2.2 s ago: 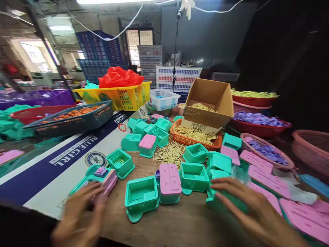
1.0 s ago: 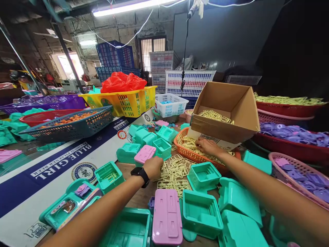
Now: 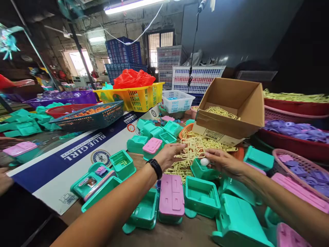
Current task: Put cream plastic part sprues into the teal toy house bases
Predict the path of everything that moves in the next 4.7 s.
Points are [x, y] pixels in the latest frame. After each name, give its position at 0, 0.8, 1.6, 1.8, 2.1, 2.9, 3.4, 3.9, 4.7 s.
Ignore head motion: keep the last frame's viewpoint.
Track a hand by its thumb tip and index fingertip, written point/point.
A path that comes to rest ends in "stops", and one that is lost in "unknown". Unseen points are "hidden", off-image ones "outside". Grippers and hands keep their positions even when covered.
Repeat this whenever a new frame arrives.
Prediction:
bunch of cream plastic sprues: [193, 146] [173, 153] [160, 153] [152, 154] [144, 164] [145, 197] [145, 203] [144, 207] [141, 208]
left hand: [189, 146]/[187, 146] [169, 151]/[167, 143] [158, 151]/[160, 148] [153, 152]/[155, 148] [140, 163]/[148, 157] [136, 194]/[146, 189] [139, 196]/[147, 195] [140, 197]/[147, 202] [171, 166]/[170, 159]
right hand: [203, 155]/[203, 156] [212, 147]/[211, 149] [193, 138]/[196, 138] [195, 132]/[203, 137] [170, 170]/[179, 168] [163, 200]/[163, 207] [219, 149]/[219, 152] [212, 149]/[215, 152] [198, 138]/[202, 140]

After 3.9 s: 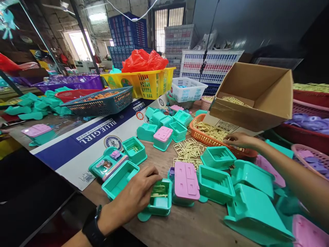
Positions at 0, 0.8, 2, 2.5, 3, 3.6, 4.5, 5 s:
teal toy house base: [120, 180] [120, 180] [120, 180] [120, 180] [120, 180] [120, 180] [142, 167] [159, 159]
bunch of cream plastic sprues: hidden [188, 147] [186, 140] [182, 140] [179, 139] [126, 151] [145, 163] [160, 156]
left hand: [157, 181]/[164, 186] [182, 155]/[181, 148] [196, 143]/[186, 138] [189, 142]/[184, 137] [180, 141]/[177, 135] [109, 145]/[124, 148] [141, 174]/[140, 159] [158, 157]/[159, 157]
right hand: [225, 140]/[228, 144] [213, 128]/[216, 130] [208, 134]/[207, 135] [195, 127]/[203, 132] [190, 136]/[190, 139] [120, 160]/[125, 155] [153, 161]/[151, 160] [180, 138]/[176, 138]

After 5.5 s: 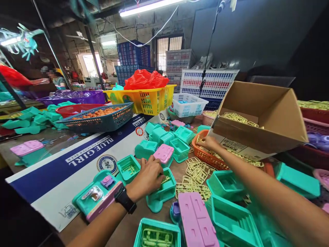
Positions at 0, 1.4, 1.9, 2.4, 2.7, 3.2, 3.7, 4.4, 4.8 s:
bunch of cream plastic sprues: [165, 180] hidden hidden hidden hidden hidden [159, 184] stops
bunch of cream plastic sprues: hidden [192, 161] [187, 162] [194, 165] [191, 163] [205, 164] [209, 182] [232, 210] [233, 217]
left hand: [163, 176]/[161, 181] [191, 156]/[188, 157] [186, 156]/[185, 156] [192, 160]/[191, 158] [188, 159]/[187, 157] [194, 159]/[193, 157] [204, 180]/[210, 179] [214, 220]/[223, 206] [188, 184]/[196, 188]
right hand: [195, 145]/[200, 146] [195, 155]/[198, 163] [235, 162]/[231, 161] [240, 159]/[238, 163] [238, 153]/[242, 158] [219, 169]/[220, 167] [210, 201]/[203, 188] [244, 219]/[244, 217] [244, 214]/[249, 224]

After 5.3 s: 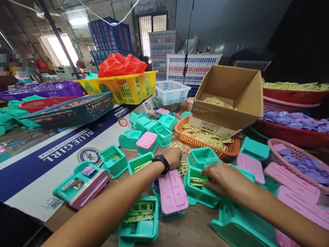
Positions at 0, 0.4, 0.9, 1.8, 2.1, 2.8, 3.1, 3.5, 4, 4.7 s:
bunch of cream plastic sprues: hidden hidden [176, 139] [188, 122] [185, 129] [203, 131] [211, 136] [213, 138] [206, 149] [196, 161]
left hand: [176, 167]/[179, 164] [174, 162]/[176, 160] [177, 140]/[172, 143] [183, 125]/[180, 123] [179, 133]/[174, 126] [196, 134]/[191, 132] [201, 138]/[197, 136] [203, 140]/[199, 137] [188, 152]/[190, 145] [176, 198]/[180, 167]
right hand: [208, 180]/[208, 184] [198, 134]/[197, 137] [188, 132]/[191, 132] [197, 128]/[195, 132] [204, 142]/[198, 140] [210, 131]/[213, 134] [215, 135]/[211, 136] [217, 133]/[212, 140] [212, 147]/[208, 146] [199, 176]/[197, 171]

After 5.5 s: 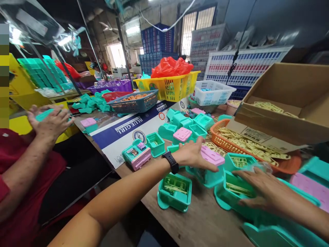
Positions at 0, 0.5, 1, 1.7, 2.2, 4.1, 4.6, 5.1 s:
teal toy house with pink lid: [209, 163] [213, 157] [213, 164] [174, 119] [174, 118] [171, 120] stops
teal toy house base: [155, 144] [155, 144] [155, 144] [155, 144] [155, 144] [171, 156] [171, 155] [168, 156]
teal toy house base: [241, 163] [241, 163] [240, 163] [239, 164] [231, 165] hidden hidden [237, 189]
left hand: [217, 172]/[204, 143] [230, 156]/[206, 142] [212, 175]/[205, 142] [176, 120]/[172, 110] [174, 121]/[170, 110] [167, 160]/[171, 159] [169, 167]/[169, 142] [168, 171]/[160, 153]
right hand: [239, 198]/[231, 176] [211, 170]/[214, 151] [221, 175]/[214, 151] [243, 164]/[238, 160] [229, 166]/[232, 170] unknown

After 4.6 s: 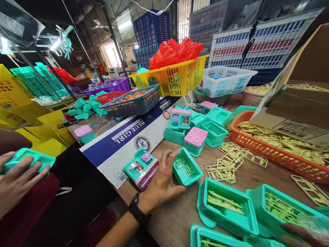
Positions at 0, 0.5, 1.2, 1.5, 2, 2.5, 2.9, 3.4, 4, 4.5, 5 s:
teal toy house base: [186, 168] [186, 177] [200, 185] [203, 196] [203, 192] [194, 184] [188, 180] [182, 197] [183, 196] [197, 195] [215, 194]
left hand: [187, 188]/[183, 153] [189, 201]/[177, 181] [200, 221]/[188, 199] [175, 194]/[183, 195] [176, 196]/[182, 189] [171, 186]/[176, 182] [176, 176]/[174, 173] [166, 187]/[173, 189] [177, 209]/[181, 171] unknown

